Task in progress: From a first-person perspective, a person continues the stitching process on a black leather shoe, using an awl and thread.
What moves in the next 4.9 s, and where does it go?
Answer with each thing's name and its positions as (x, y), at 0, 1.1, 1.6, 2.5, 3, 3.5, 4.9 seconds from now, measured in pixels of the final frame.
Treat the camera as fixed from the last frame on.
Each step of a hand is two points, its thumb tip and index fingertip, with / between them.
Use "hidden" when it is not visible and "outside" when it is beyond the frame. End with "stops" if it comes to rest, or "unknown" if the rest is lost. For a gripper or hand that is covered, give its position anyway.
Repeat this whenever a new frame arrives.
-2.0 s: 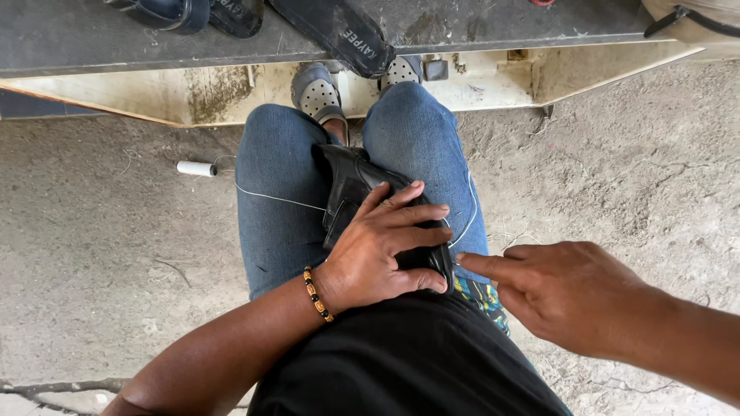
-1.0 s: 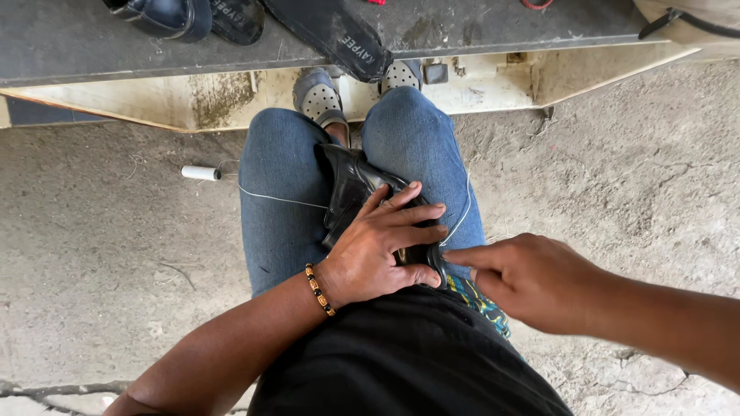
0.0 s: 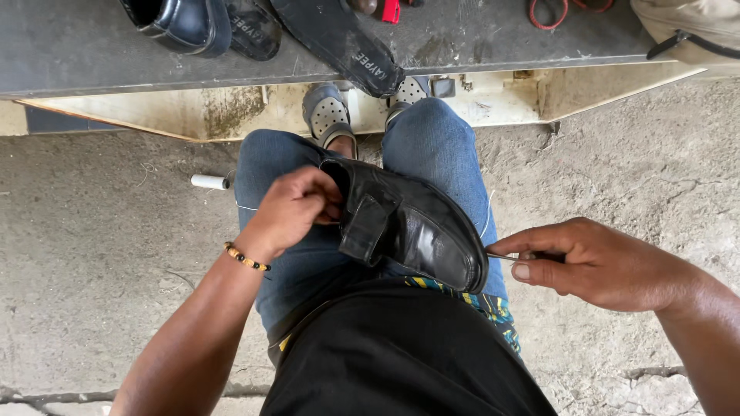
black leather shoe: (407, 226) (410, 218) (399, 211) (403, 208) (398, 214) (391, 215) (400, 211)
stitching awl: (520, 258) (526, 252) (502, 244) (512, 250) (493, 254) (484, 252) (523, 222)
white thread: (324, 223) (272, 221) (264, 216) (271, 218) (273, 220) (267, 225) (449, 276)
left hand: (316, 210)/(339, 203) (419, 278)/(459, 250) (411, 268)/(448, 234) (421, 255)/(444, 228) (424, 270)/(452, 242) (421, 267)/(447, 240) (316, 232)/(341, 224)
right hand: (519, 276)/(491, 260) (525, 270)/(497, 257) (511, 257)/(482, 237) (514, 269)/(486, 250) (522, 279)/(490, 248) (492, 267)/(477, 249) (515, 238)/(493, 233)

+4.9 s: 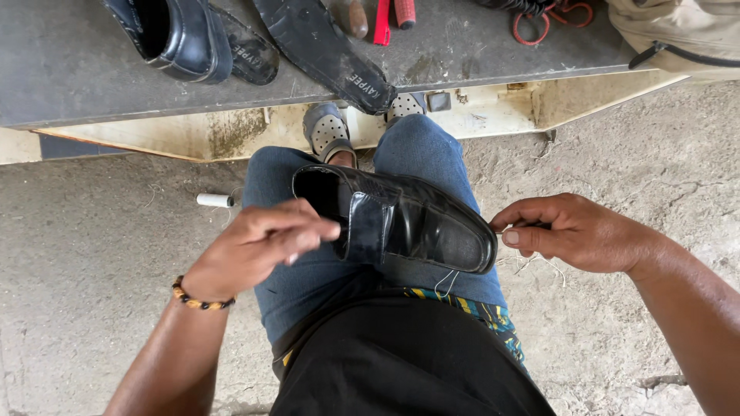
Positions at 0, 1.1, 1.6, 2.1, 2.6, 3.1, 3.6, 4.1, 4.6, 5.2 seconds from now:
stitching awl: (518, 228) (506, 245) (503, 248) (532, 218) (609, 229) (492, 243) (502, 249) (506, 260) (493, 240) (492, 247)
white thread: (445, 283) (440, 287) (442, 288) (447, 284) (473, 236) (299, 206) (296, 208) (288, 207) (307, 208) (452, 241)
left hand: (315, 244)/(339, 236) (347, 149)/(400, 204) (391, 227)/(404, 200) (383, 239)/(400, 225) (353, 155)/(409, 206) (255, 206)/(257, 196) (247, 207)/(249, 198) (243, 206)/(248, 196) (277, 198)/(279, 176) (353, 219)/(358, 189)
right hand: (511, 244)/(490, 240) (497, 258)/(485, 246) (501, 258)/(521, 267) (488, 259)/(552, 238) (644, 232)/(628, 275) (485, 256)/(475, 238) (501, 263)/(485, 247) (506, 272)/(491, 259) (494, 253)/(481, 238) (496, 261)/(480, 246)

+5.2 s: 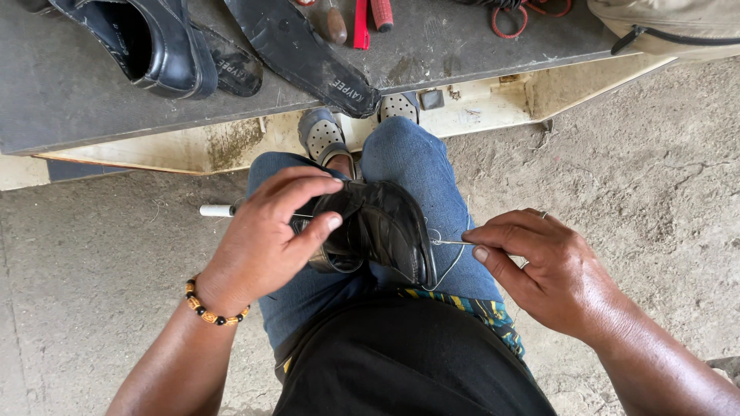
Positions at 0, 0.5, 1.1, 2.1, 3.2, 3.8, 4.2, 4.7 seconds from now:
stitching awl: (476, 244) (649, 303) (479, 252) (467, 239) hidden (537, 227) (570, 232) (476, 230)
white thread: (437, 239) (524, 291) (433, 206) (430, 200) (454, 220) (467, 226) (463, 238) (459, 232)
left hand: (337, 223)/(340, 193) (505, 339)/(537, 231) (436, 225)/(438, 220) (428, 220)/(433, 212) (434, 228)/(436, 230) (377, 202)/(383, 171) (295, 234)/(289, 260) (304, 249)/(300, 257)
right hand: (481, 257)/(465, 244) (670, 319)/(611, 315) (481, 270)/(467, 252) (468, 255)/(457, 239) unknown

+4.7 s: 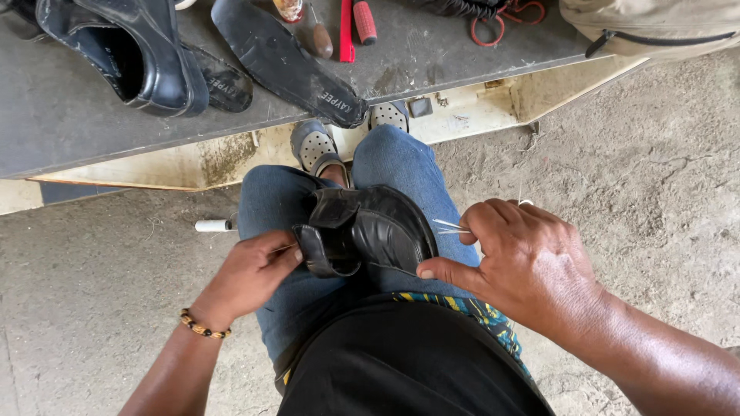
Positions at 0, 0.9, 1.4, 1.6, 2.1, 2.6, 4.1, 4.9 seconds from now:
black leather shoe: (372, 231) (367, 235) (381, 240) (349, 252) (371, 253) (355, 254) (371, 228) (371, 226)
stitching awl: (465, 230) (527, 192) (458, 234) (407, 290) (503, 222) (447, 267) (469, 275) (471, 279)
white thread: (449, 232) (438, 220) (241, 225) (241, 225) (434, 226) (282, 232) stops
left hand: (300, 258)/(296, 266) (231, 238)/(225, 235) (407, 299)/(405, 211) (369, 317)/(369, 218) (393, 311)/(398, 223) (380, 311)/(376, 227) (434, 311)/(435, 254) (445, 302)/(445, 254)
right hand: (426, 278)/(478, 248) (493, 203)/(494, 201) (429, 254)/(419, 245) (405, 306)/(397, 297) (480, 234)/(475, 223) (448, 289)/(425, 254) (507, 290)/(465, 274) (493, 291)/(461, 275)

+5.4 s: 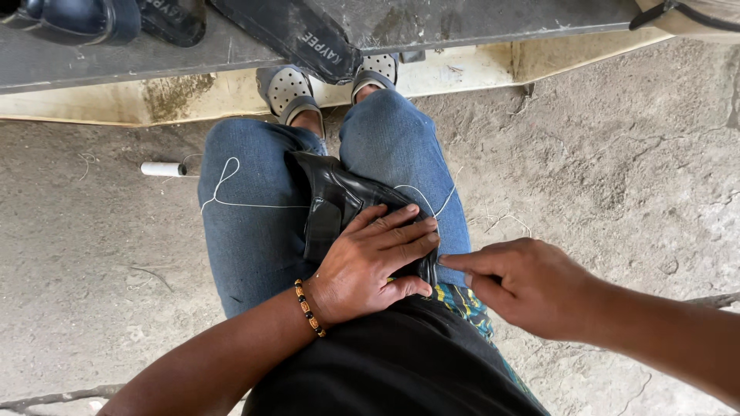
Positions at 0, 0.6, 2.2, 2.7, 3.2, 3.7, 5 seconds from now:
black leather shoe: (356, 202) (392, 231) (386, 245) (392, 234) (401, 231) (404, 237) (396, 238)
stitching awl: (468, 275) (522, 249) (520, 242) (515, 235) (519, 245) (489, 258) (524, 228)
white thread: (254, 205) (290, 215) (218, 251) (208, 252) (220, 249) (226, 252) hidden
left hand: (435, 296)/(439, 247) (304, 215)/(303, 195) (350, 278)/(377, 263) (383, 296)/(393, 279) (399, 259)/(425, 232) (408, 267)/(431, 237) (330, 219)/(346, 223)
right hand: (470, 282)/(443, 269) (518, 268)/(500, 250) (518, 258)/(496, 245) (512, 254)/(491, 241) (516, 263)/(493, 247) (486, 276)/(487, 261) (515, 244)/(498, 235)

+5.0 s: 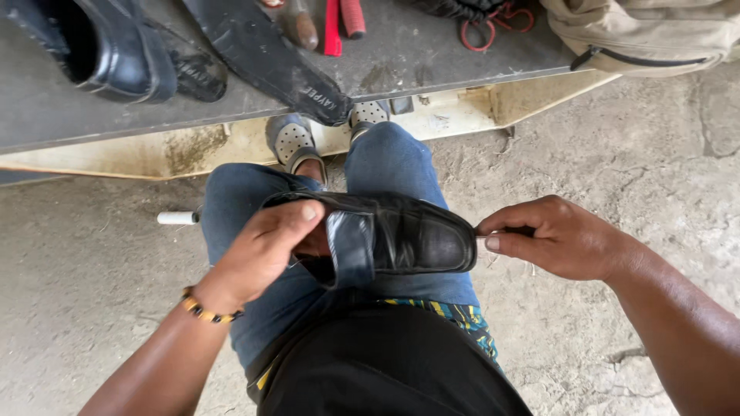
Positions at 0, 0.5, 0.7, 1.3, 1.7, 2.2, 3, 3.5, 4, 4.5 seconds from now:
black leather shoe: (379, 236) (372, 243) (372, 243) (374, 236) (380, 233) (381, 235) (377, 234) (376, 238) (362, 247) (365, 250)
stitching awl: (499, 235) (499, 227) (505, 231) (500, 237) (491, 237) (488, 238) (477, 228) (517, 221) (668, 249) (490, 262)
white thread: hidden (290, 313) (304, 250) hidden hidden hidden (231, 272) (238, 273) (233, 277) (239, 264)
left hand: (323, 226)/(339, 235) (234, 358)/(252, 353) (299, 271)/(318, 260) (315, 164)/(389, 212) (308, 152)/(408, 217) (313, 150)/(402, 209) (306, 160)/(402, 211) (360, 260)/(376, 239) (348, 258)/(353, 235) (345, 264)/(352, 238)
right hand: (493, 249)/(478, 245) (494, 245)/(477, 235) (499, 248)/(479, 239) (501, 252)/(477, 243) (497, 255)/(477, 238) (482, 246)/(476, 242) (467, 251)/(505, 240) (467, 260)/(539, 236) (701, 254)/(650, 262) (479, 281)/(468, 266)

